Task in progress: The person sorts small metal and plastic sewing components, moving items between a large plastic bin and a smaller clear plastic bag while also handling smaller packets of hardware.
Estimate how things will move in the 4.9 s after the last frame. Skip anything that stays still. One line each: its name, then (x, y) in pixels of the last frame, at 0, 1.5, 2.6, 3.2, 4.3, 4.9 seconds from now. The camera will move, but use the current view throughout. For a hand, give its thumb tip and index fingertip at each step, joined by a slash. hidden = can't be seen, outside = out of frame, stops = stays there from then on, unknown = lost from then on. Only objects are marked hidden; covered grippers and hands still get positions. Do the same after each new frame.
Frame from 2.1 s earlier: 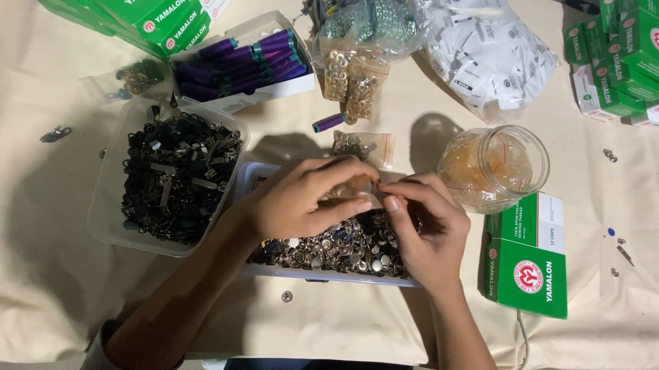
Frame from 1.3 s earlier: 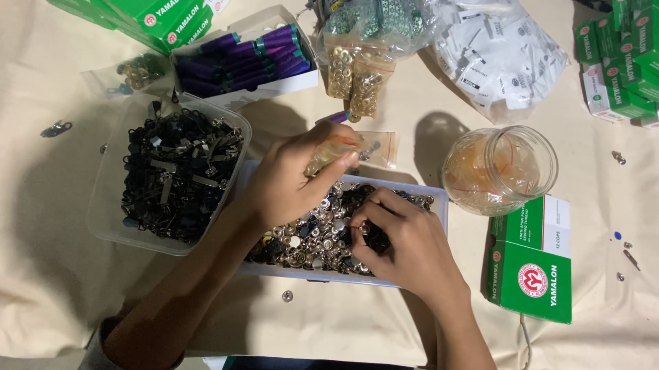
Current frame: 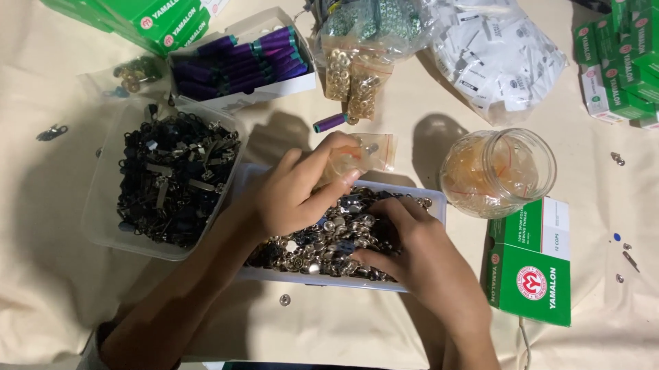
small clear zip bag of metal buttons: (340, 164) (332, 166) (343, 182) (321, 162) (341, 188) (339, 181)
left hand: (350, 177)/(356, 156) (353, 174)/(352, 154) (361, 196)/(364, 182) (332, 169)/(339, 153) (362, 209)/(350, 187) (359, 195)/(350, 175)
right hand: (352, 256)/(370, 213) (332, 246)/(334, 225) (352, 234)/(355, 206) (324, 285)/(322, 267) (356, 228)/(363, 220) (364, 259)/(357, 219)

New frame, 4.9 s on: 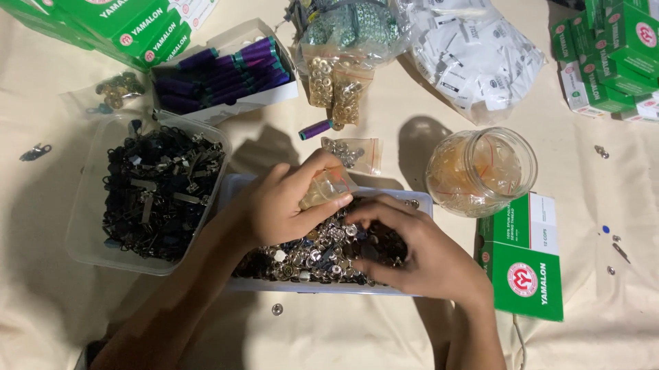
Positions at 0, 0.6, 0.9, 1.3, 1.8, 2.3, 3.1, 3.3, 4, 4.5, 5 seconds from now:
small clear zip bag of metal buttons: (325, 187) (315, 171) (313, 170) (314, 171) (316, 174) (318, 176) (318, 181) (318, 182) (322, 185) (317, 168) (317, 155)
left hand: (345, 201)/(336, 181) (338, 183)/(326, 157) (336, 177)/(324, 155) (337, 180)/(328, 157) (341, 183)/(328, 158) (343, 189)/(333, 165) (335, 191)/(339, 162) (334, 193)/(340, 164) (340, 197)/(353, 176) (298, 164)/(342, 151) (315, 164)/(332, 141)
right hand: (353, 264)/(345, 224) (347, 233)/(341, 221) (322, 252)/(314, 227) (342, 246)/(340, 241) (330, 256)/(326, 247) (351, 246)/(345, 238) (334, 249)/(329, 241) (337, 247)/(332, 248) (353, 221)/(343, 217) (336, 232)/(331, 234) (322, 246)/(321, 238)

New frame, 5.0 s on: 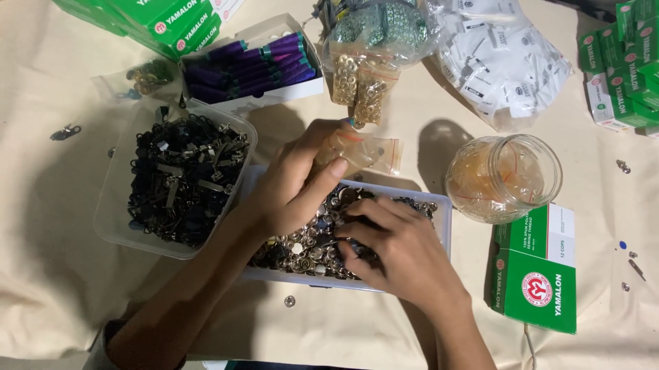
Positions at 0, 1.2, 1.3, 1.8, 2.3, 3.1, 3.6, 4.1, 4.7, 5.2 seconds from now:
small clear zip bag of metal buttons: (343, 152) (344, 150) (337, 155) (334, 160) (330, 158) (349, 185) (346, 182) (345, 174) (334, 165) (347, 173)
left hand: (340, 161)/(358, 138) (361, 172)/(336, 159) (363, 174)/(351, 148) (360, 179)/(343, 142) (357, 168)/(351, 149) (364, 197)/(359, 172) (366, 195)/(363, 173) (364, 188)/(357, 162) (356, 174)/(353, 152) (364, 187)/(359, 164)
right hand: (340, 242)/(339, 234) (361, 249)/(358, 243) (374, 246)/(369, 239) (322, 260)/(324, 243) (382, 251)/(378, 241) (350, 240)/(359, 215) (401, 240)/(390, 220) (383, 250)/(381, 211) (378, 256)/(376, 225) (315, 270)/(358, 218)

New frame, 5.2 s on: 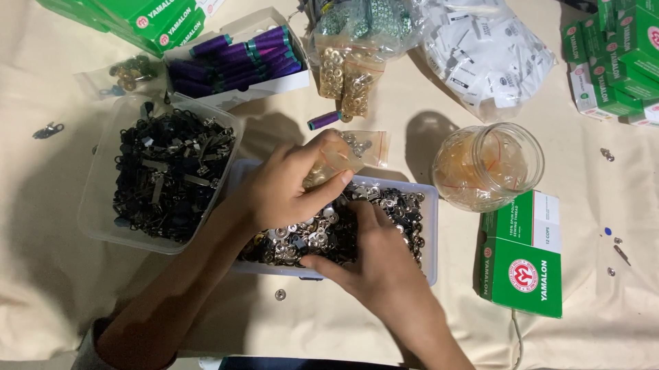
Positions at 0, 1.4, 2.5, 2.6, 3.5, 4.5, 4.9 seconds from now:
small clear zip bag of metal buttons: (332, 162) (333, 182) (300, 151) (293, 146) (276, 129) (282, 131) (297, 142)
left hand: (348, 176)/(343, 153) (339, 203)/(353, 175) (326, 151)/(327, 146) (322, 144)/(317, 154) (295, 126)/(299, 134) (301, 124)/(303, 140) (321, 139)/(317, 135)
right hand: (303, 261)/(346, 209) (354, 227)/(343, 202) (353, 241)/(328, 222) (342, 238)/(323, 222) (286, 243)/(289, 219) (342, 236)/(341, 229) (358, 233)/(344, 215)

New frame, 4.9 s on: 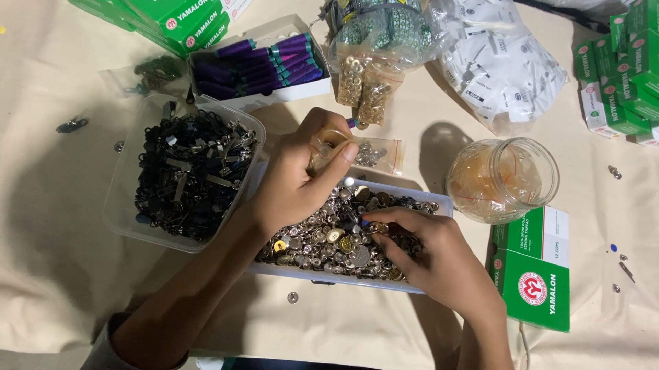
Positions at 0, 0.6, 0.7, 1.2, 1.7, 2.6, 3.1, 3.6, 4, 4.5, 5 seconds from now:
small clear zip bag of metal buttons: (328, 148) (327, 145) (325, 144) (326, 144) (328, 148) (312, 133) (312, 132) (311, 128) (314, 135) (309, 131) (306, 128)
left hand: (353, 147)/(347, 142) (350, 141)/(347, 143) (347, 138)/(345, 135) (353, 140)/(346, 141) (358, 146)/(349, 147) (336, 122)/(334, 170) (332, 124)/(338, 140) (331, 127)/(327, 140) (332, 124)/(343, 152) (328, 123)/(332, 158) (328, 120)/(328, 141)
right hand: (378, 240)/(366, 221) (381, 233)/(357, 225) (362, 237)/(339, 227) (295, 238)/(294, 229) (348, 238)/(350, 232) (336, 226)/(332, 196) (341, 253)/(338, 242) (298, 258)/(288, 232) (332, 250)/(333, 245) (310, 247)/(302, 219) (285, 249)/(283, 239)

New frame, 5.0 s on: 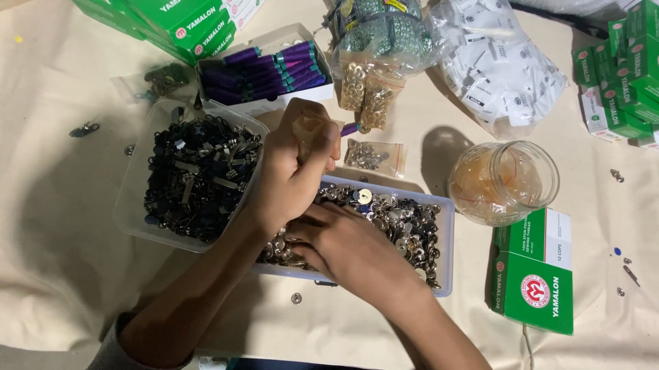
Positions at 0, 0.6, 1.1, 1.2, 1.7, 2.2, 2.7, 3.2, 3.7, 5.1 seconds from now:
small clear zip bag of metal buttons: (310, 132) (321, 138) (328, 143) (336, 154) (353, 182) (339, 166) (345, 172) (346, 173) (348, 178) (354, 194)
left hand: (331, 124)/(331, 144) (343, 131)/(340, 139) (349, 140)/(345, 148) (357, 153)/(352, 155) (376, 191)/(369, 191) (362, 166)/(356, 168) (371, 178)/(363, 167) (371, 181)/(360, 171) (370, 180)/(362, 176) (377, 236)/(371, 191)
right hand: (289, 250)/(287, 240) (275, 263)/(284, 241) (325, 237)/(320, 229) (339, 238)/(331, 224) (379, 265)/(387, 220) (354, 243)/(350, 215) (339, 253)/(343, 225) (355, 250)/(352, 233) (394, 240)/(388, 230) (377, 236)/(365, 218)

